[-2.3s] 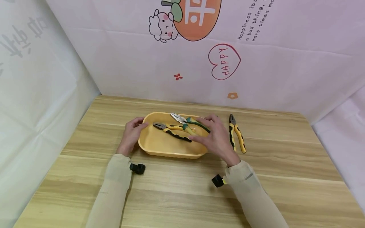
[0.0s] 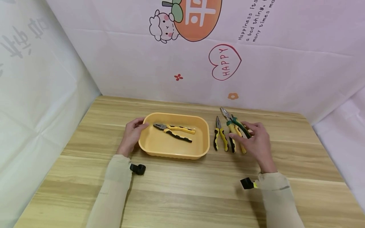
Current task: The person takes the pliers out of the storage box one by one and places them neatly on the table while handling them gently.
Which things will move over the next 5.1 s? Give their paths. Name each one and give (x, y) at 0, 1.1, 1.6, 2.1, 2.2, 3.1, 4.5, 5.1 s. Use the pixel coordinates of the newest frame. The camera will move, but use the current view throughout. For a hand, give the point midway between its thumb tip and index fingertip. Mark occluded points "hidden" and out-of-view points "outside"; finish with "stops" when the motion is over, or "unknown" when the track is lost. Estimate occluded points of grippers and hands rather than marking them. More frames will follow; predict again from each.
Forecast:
pliers with green and olive-yellow handles: (233, 123) (250, 128) (252, 131) stops
right hand: (239, 128) (253, 133) (255, 137) (256, 138) (256, 138) (257, 138) (257, 139) (257, 134)

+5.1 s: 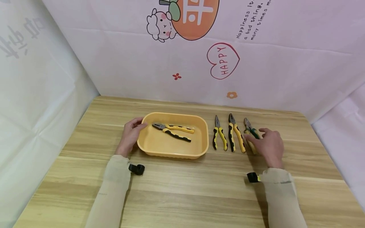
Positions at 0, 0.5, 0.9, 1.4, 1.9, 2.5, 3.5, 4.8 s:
right hand: (256, 133) (245, 129) (235, 131) (226, 133) (216, 137) (204, 137) (181, 131) (177, 131)

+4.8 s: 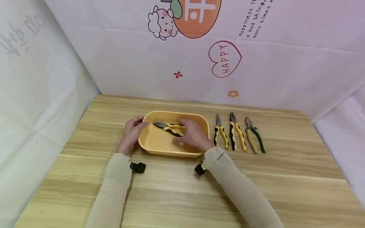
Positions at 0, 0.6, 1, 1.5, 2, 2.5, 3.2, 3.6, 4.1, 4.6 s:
yellow and black combination pliers: (171, 128) (171, 128) (171, 129) (172, 129) (173, 130) (171, 127) (176, 122) (181, 121) (193, 120) (206, 121)
right hand: (178, 129) (178, 131) (178, 132) (179, 133) (179, 133) (179, 131) (184, 128) (190, 127) (201, 127) (214, 126)

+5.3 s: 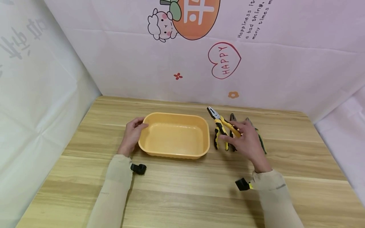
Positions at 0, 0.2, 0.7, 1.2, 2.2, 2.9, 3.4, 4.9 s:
yellow and black combination pliers: (221, 124) (226, 124) (245, 123) (259, 123) (269, 129) (269, 132) stops
right hand: (228, 129) (233, 130) (252, 129) (265, 128) (275, 134) (274, 137) stops

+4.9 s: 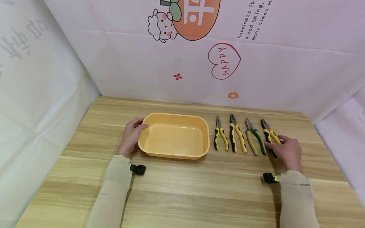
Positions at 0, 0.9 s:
right hand: (276, 139) (271, 129)

